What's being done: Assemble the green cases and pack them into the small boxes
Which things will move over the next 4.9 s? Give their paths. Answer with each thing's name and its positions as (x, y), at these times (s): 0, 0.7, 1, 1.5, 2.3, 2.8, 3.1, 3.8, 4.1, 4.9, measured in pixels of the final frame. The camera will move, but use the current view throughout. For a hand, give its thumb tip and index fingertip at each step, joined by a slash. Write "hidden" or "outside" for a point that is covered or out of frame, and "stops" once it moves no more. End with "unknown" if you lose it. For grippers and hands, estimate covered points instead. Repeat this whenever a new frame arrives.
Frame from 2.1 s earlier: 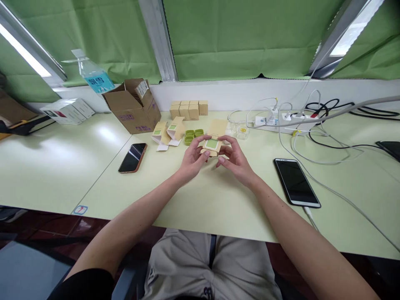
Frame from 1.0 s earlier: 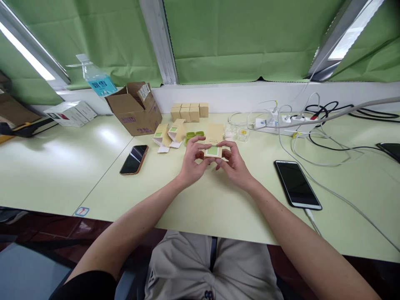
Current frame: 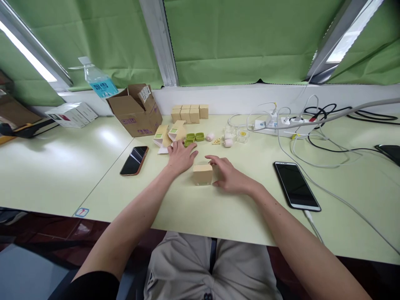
small kraft box with green label: (202, 174) (202, 174) (202, 174) (202, 174) (202, 174) (202, 174) (202, 174) (202, 174) (216, 179) (213, 181)
green case base: (189, 143) (190, 140) (184, 137) (191, 138) (206, 151) (208, 152) (209, 153) (205, 147) stops
small yellow loop handle: hidden hidden hidden (221, 143) (210, 152) (210, 150) (209, 149) (208, 147) (208, 148) hidden
left hand: (196, 151)/(196, 146) (194, 143)/(190, 144) (184, 134)/(183, 139) (198, 144)/(184, 136) (209, 158)/(211, 146) (210, 157)/(214, 146) (208, 156)/(216, 147) (210, 153)/(209, 141) (212, 155)/(208, 140) (213, 158)/(213, 142)
right hand: (216, 182)/(205, 158) (217, 141)/(212, 143) (215, 139)/(210, 139) (219, 144)/(223, 143) (214, 152)/(207, 150) (216, 150)/(210, 152) (218, 149)/(212, 154) (213, 153)/(207, 151) (212, 153)/(205, 150) (215, 150)/(207, 149)

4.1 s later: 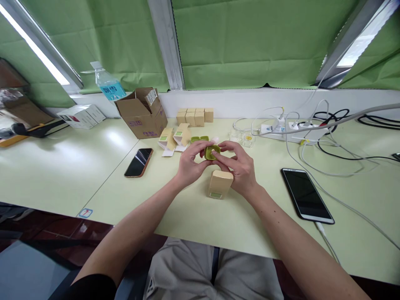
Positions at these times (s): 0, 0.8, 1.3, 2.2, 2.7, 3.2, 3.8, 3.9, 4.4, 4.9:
green case base: (212, 152) (213, 155) (214, 159) (213, 153) (213, 151) (212, 153) (213, 153) (214, 153) (220, 160) (218, 156)
left hand: (217, 159)/(214, 144) (218, 162)/(219, 146) (221, 166)/(222, 149) (217, 161)/(209, 144) (216, 161)/(210, 144) (218, 163)/(202, 152) (217, 162)/(203, 145) (217, 163)/(206, 144) (220, 169)/(219, 149) (219, 164)/(215, 147)
right hand: (217, 158)/(210, 155) (221, 155)/(213, 153) (221, 156)/(215, 158) (214, 164)/(211, 153) (215, 164)/(208, 156) (214, 164)/(206, 158) (221, 155)/(216, 154) (221, 153)/(223, 147) (214, 159)/(217, 155) (218, 154)/(220, 148)

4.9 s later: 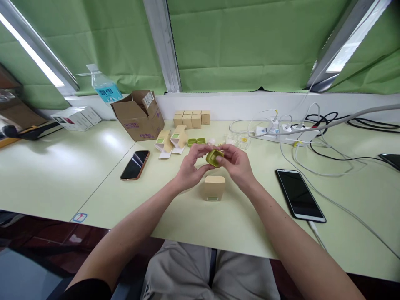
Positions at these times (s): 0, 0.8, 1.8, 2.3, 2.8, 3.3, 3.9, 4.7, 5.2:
green case base: (214, 158) (201, 149) (208, 154) (212, 156) (201, 147) (207, 153) (208, 153) (205, 153) (205, 154)
pale pink sponge insert: hidden (230, 152) (216, 155) (219, 153) (209, 147) (213, 155) (213, 156) (207, 155) (207, 156)
left hand: (215, 166)/(211, 149) (206, 156)/(201, 142) (214, 162)/(213, 145) (214, 161)/(215, 147) (210, 153)/(204, 136) (209, 152)/(217, 150) (212, 154)/(217, 154) (213, 158)/(217, 148) (214, 159)/(217, 148)
right hand: (214, 157)/(217, 150) (236, 156)/(231, 149) (214, 154)/(213, 151) (214, 152)/(215, 149) (213, 152)/(212, 148) (213, 159)/(207, 148) stops

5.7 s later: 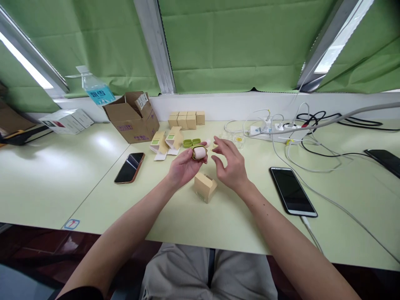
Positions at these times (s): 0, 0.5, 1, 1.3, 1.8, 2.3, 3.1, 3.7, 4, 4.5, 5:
small kraft box with green label: (205, 187) (205, 187) (205, 187) (205, 187) (205, 187) (205, 187) (207, 185) (208, 179) (203, 172) stops
green case base: (198, 154) (195, 148) (194, 146) (196, 147) (203, 154) (207, 153) (220, 148) (222, 146) (222, 150) (209, 166) (203, 165)
small yellow loop handle: hidden hidden (187, 148) (189, 149) (196, 153) (198, 153) (221, 141) (229, 143) (232, 148) (217, 165) (205, 164)
pale pink sponge insert: (200, 152) (202, 147) (201, 145) (203, 147) (210, 154) (213, 154) (214, 149) (215, 146) (213, 150) (199, 165) hidden
clear plastic case cover: (239, 147) (240, 148) (231, 144) (217, 151) (213, 155) (214, 154) (218, 154) (214, 147) (212, 151) (197, 166) hidden
left hand: (194, 147)/(204, 145) (199, 153)/(199, 140) (200, 153)/(196, 137) (202, 155)/(199, 139) (207, 162)/(205, 144) (203, 158)/(202, 148) (210, 196)/(204, 166) (205, 176)/(207, 158) (197, 164)/(194, 155) (202, 172)/(204, 167) (194, 168)/(199, 158)
right hand: (217, 154)/(211, 137) (241, 152)/(241, 145) (224, 149)/(233, 137) (212, 159)/(215, 144) (205, 163)/(208, 148) (203, 162)/(210, 147) (213, 153)/(218, 143) (215, 152)/(221, 142) (216, 157)/(223, 144) (202, 176)/(206, 154) (206, 172)/(198, 158)

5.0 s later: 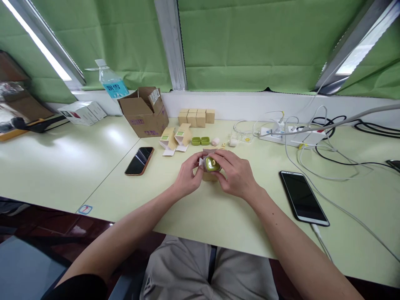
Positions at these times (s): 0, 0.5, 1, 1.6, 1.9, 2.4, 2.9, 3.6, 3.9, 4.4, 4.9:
small kraft box with green label: (211, 172) (209, 170) (210, 170) (210, 173) (210, 173) (210, 172) (216, 120) (212, 119) stops
small kraft box with green label: (183, 137) (183, 137) (183, 137) (183, 137) (183, 137) (183, 137) (183, 137) (183, 137) (183, 137) (186, 130) (198, 121)
left hand: (202, 166)/(208, 156) (205, 167)/(209, 156) (208, 163)/(202, 155) (207, 172)/(207, 167) (206, 170)/(206, 172) (211, 178)/(214, 158) (213, 120)/(217, 110) (216, 132)/(215, 130) (206, 135)/(209, 134) (185, 138)/(177, 128) (192, 136)/(186, 120)
right hand: (215, 170)/(207, 156) (212, 172)/(209, 172) (215, 167)/(215, 154) (213, 170)/(214, 168) (213, 172)/(212, 172) (230, 152)/(228, 161) (229, 154)/(227, 161) (226, 156)/(225, 163) (226, 158)/(224, 164) (223, 161)/(220, 163) (222, 158)/(222, 145)

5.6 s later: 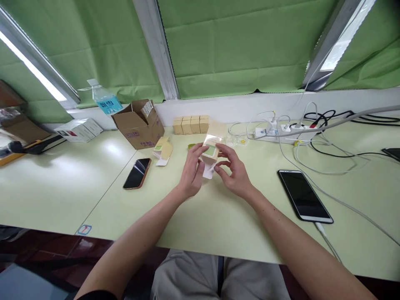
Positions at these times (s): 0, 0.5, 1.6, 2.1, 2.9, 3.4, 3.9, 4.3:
small kraft box with green label: (212, 149) (215, 153) (210, 149) (213, 148) (208, 167) (209, 182) stops
left hand: (202, 163)/(208, 148) (207, 164)/(212, 155) (205, 162)/(201, 154) (208, 162)/(203, 157) (209, 171)/(200, 148) (191, 165)/(197, 147) (195, 151)/(190, 145) (200, 151)/(192, 142)
right hand: (214, 167)/(215, 146) (215, 164)/(219, 150) (214, 167)/(214, 151) (212, 165)/(215, 154) (213, 178)/(216, 158) (231, 159)/(225, 156) (225, 156)/(220, 158) (223, 156)/(219, 158)

